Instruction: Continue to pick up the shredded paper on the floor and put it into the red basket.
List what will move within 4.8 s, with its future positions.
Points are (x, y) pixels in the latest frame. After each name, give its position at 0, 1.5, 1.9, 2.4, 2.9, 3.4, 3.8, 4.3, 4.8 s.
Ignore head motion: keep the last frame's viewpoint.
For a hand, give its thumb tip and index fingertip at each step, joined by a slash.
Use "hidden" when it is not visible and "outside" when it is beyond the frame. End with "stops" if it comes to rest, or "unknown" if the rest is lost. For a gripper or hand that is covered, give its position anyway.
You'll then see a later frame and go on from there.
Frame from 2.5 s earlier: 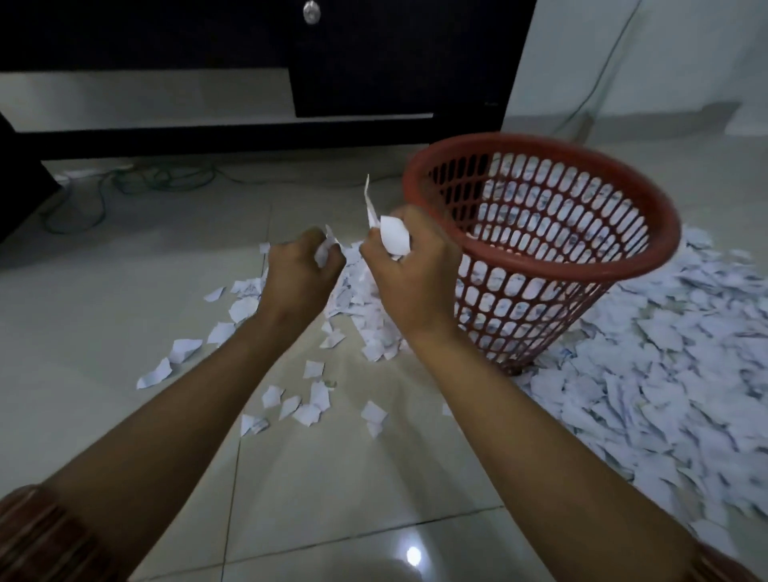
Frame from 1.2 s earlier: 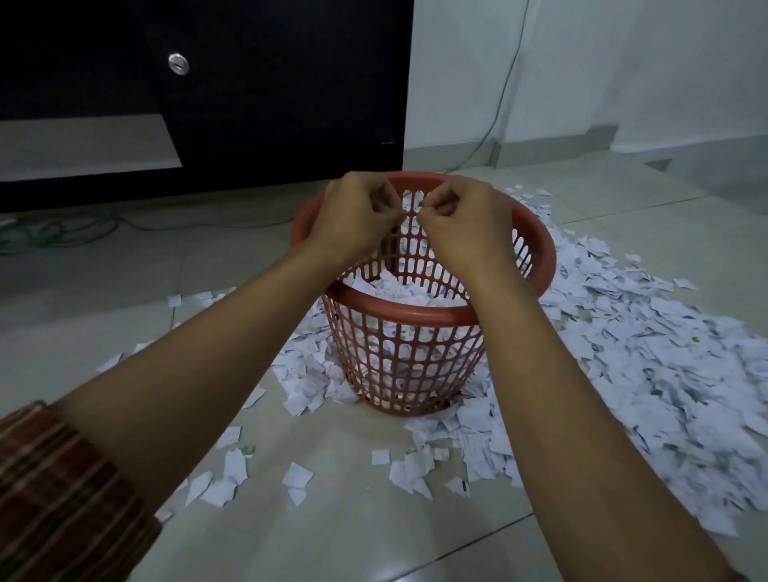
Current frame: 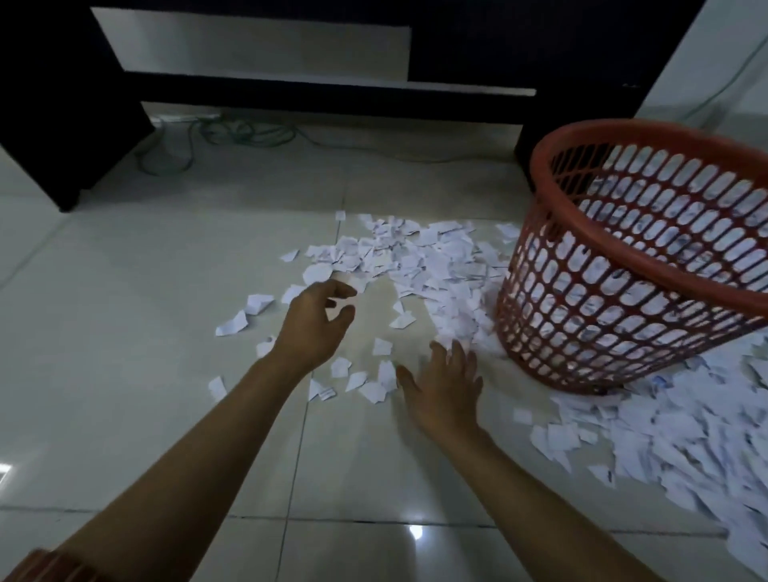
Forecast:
handful of white paper scraps: (458, 326) (423, 321) (373, 346) (390, 356) (451, 355) (451, 322) (517, 225) outside hidden
handful of white paper scraps: hidden hidden (349, 320) (351, 312) (404, 320) (391, 317) (420, 210) (692, 50) (692, 142)
left hand: (351, 306)/(354, 292) (300, 332)/(299, 321) (274, 332)/(274, 322) (369, 305)/(347, 274) (419, 331)/(407, 305) (387, 323)/(375, 326) (424, 221)/(411, 222) (736, 61)/(673, 81) (721, 165)/(710, 135)
right hand: (404, 364)/(436, 342) (396, 325)/(416, 302) (333, 371)/(356, 337) (384, 356)/(382, 355) (445, 354)/(443, 349) (440, 323)/(438, 319) (494, 225)/(490, 216) (754, 107)/(750, 113) outside/(759, 135)

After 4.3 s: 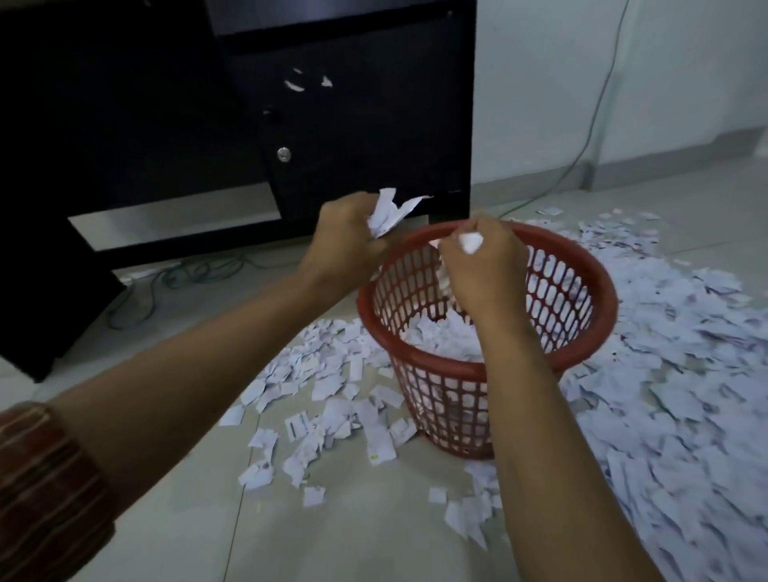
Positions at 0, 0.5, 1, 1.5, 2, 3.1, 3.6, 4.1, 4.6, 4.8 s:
handful of white paper scraps: (386, 214) (455, 247) hidden hidden hidden hidden hidden hidden hidden hidden
handful of white paper scraps: (338, 426) (338, 426) (338, 426) (338, 426) (338, 426) (310, 434) (303, 450) (325, 429) (340, 426) (341, 419)
handful of white paper scraps: hidden hidden hidden hidden hidden (259, 393) (259, 393) (270, 384) (314, 371) (317, 374)
left hand: (408, 218)/(387, 231) (471, 263)/(465, 240) (421, 237)/(414, 262) (362, 253)/(375, 261) (263, 384)/(273, 369) (224, 477)/(235, 455) (226, 438)/(180, 421) (309, 409)/(282, 364) (331, 381)/(323, 359) (320, 387)/(313, 374)
right hand: (448, 234)/(453, 235) (494, 231)/(486, 238) (430, 235)/(425, 240) (365, 256)/(358, 262) (286, 410)/(307, 386) (243, 473)/(270, 424) (283, 447)/(290, 446) (300, 424)/(310, 429) (317, 419)/(326, 424) (323, 417)/(327, 420)

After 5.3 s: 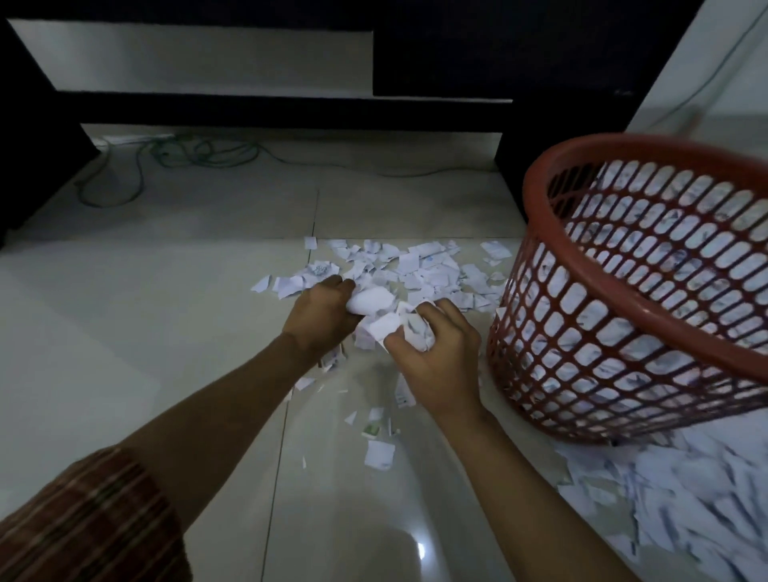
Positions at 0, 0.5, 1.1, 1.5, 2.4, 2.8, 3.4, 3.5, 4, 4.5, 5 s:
handful of white paper scraps: (406, 329) (571, 166) (683, 291) hidden hidden hidden hidden hidden hidden hidden hidden
handful of white paper scraps: (367, 301) (424, 182) (692, 126) (724, 127) hidden hidden hidden hidden hidden hidden hidden
handful of white paper scraps: hidden hidden hidden hidden (584, 492) (584, 492) (584, 492) (584, 492) (584, 492) (584, 492) (617, 492)
left hand: (358, 312)/(346, 299) (426, 190)/(403, 187) (687, 147)/(671, 126) (725, 163)/(717, 136) outside/(728, 178) (734, 71)/(684, 118) (413, 257)/(404, 264) (399, 299)/(395, 298) (317, 384)/(328, 370) (334, 421)/(339, 421) (439, 446)/(444, 450)
right hand: (391, 328)/(407, 331) (549, 155)/(568, 165) (686, 225)/(713, 177) (722, 225)/outside outside (726, 133)/(694, 140) (421, 320)/(417, 320) (413, 352)/(411, 346) (325, 478)/(341, 435) (385, 418)/(405, 373) (595, 469)/(662, 468)

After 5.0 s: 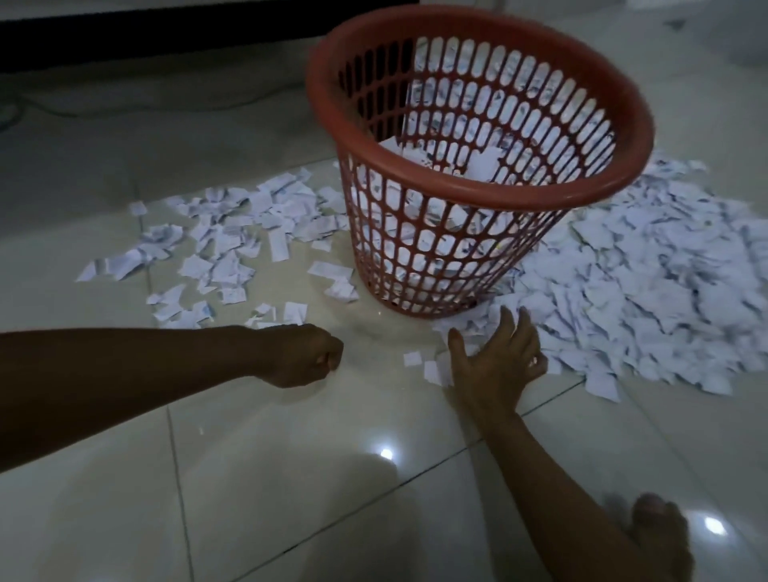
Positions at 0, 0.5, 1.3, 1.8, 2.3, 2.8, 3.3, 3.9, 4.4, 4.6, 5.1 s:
handful of white paper scraps: (480, 342) (430, 349) (351, 354) (328, 352) (306, 330) (351, 330) (335, 320) (234, 226) outside outside hidden
handful of white paper scraps: hidden hidden hidden (273, 336) (274, 359) (317, 366) (317, 347) (181, 214) outside outside (423, 119)
left hand: (328, 363)/(334, 365) (318, 379)/(324, 382) (290, 375)/(291, 378) (257, 367)/(232, 307) (295, 392)/(280, 290) (339, 388)/(332, 334) (321, 346)/(311, 342) (210, 212)/(193, 235) outside/(254, 2) outside (485, 15)/(457, 11)
right hand: (456, 331)/(504, 311) (397, 366)/(425, 332) (327, 383)/(346, 345) (327, 368)/(340, 354) (304, 335)/(311, 327) (348, 329)/(356, 328) (332, 323)/(339, 320) (225, 231)/(241, 223) outside outside (499, 50)/(525, 27)

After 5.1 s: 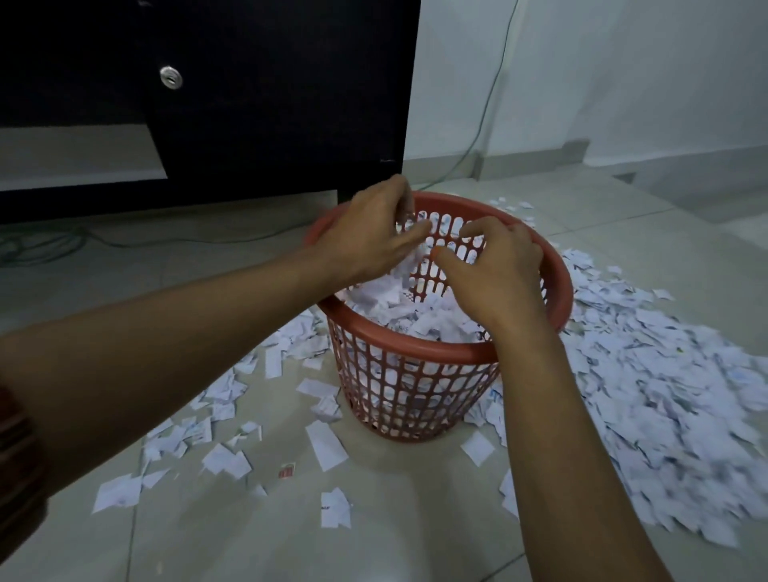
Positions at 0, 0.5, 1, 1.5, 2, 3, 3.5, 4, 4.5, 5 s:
handful of white paper scraps: (325, 437) (325, 437) (325, 437) (294, 433) (284, 420) (234, 445) (226, 470) (274, 450) (293, 423) (276, 401)
handful of white paper scraps: hidden hidden hidden (205, 387) (205, 387) (205, 387) (205, 387) (210, 379) (241, 373) (262, 364)
left hand: (429, 218)/(411, 214) (374, 225)/(365, 234) (286, 372)/(286, 339) (220, 460)/(225, 408) (184, 492)/(188, 436) (158, 490)/(164, 443) (179, 464)/(184, 417) (250, 411)/(228, 346) (261, 382)/(251, 366) (265, 366)/(256, 365)
right hand: (439, 241)/(461, 223) (374, 270)/(370, 282) (309, 452)/(315, 448) (251, 497)/(292, 440) (239, 456)/(282, 395) (178, 503)/(201, 447) (226, 459)/(230, 472) (264, 447)/(270, 455) (285, 415)/(289, 432) (261, 390)/(268, 402)

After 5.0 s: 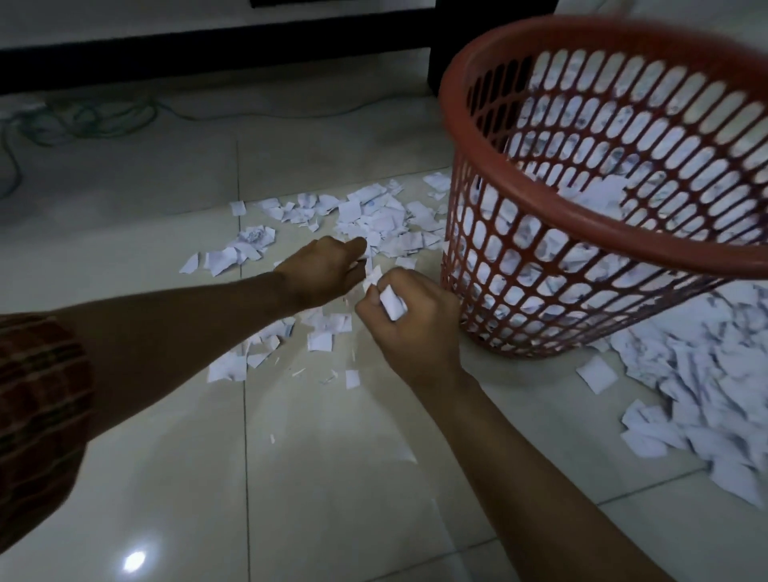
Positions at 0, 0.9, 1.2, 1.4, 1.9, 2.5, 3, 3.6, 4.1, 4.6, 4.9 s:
handful of white paper scraps: (391, 301) (543, 66) (707, 45) outside hidden hidden hidden hidden hidden hidden hidden
handful of white paper scraps: (364, 258) (463, 19) (541, 5) outside (635, 63) hidden hidden hidden hidden hidden hidden
small cluster of white paper scraps: (324, 329) (324, 329) (324, 329) (324, 329) (324, 329) (324, 329) (324, 329) (324, 329) (324, 329) (334, 302) (333, 306)
left hand: (364, 261)/(354, 259) (494, 22)/(443, 60) outside/(532, 26) outside/(593, 11) (670, 61)/(660, 51) (630, 46)/(590, 98) (546, 48)/(528, 53) (310, 280)/(311, 252) (246, 379)/(259, 339) (251, 391)/(240, 404) (247, 403)/(246, 416)
right hand: (376, 286)/(385, 301) (507, 24)/(515, 66) (678, 12)/(677, 49) (751, 9)/(734, 58) (680, 87)/(665, 101) (640, 72)/(629, 149) (592, 4)/(563, 53) (327, 298)/(331, 300) (272, 444)/(284, 374) (298, 348)/(298, 310) (297, 395)/(311, 346)

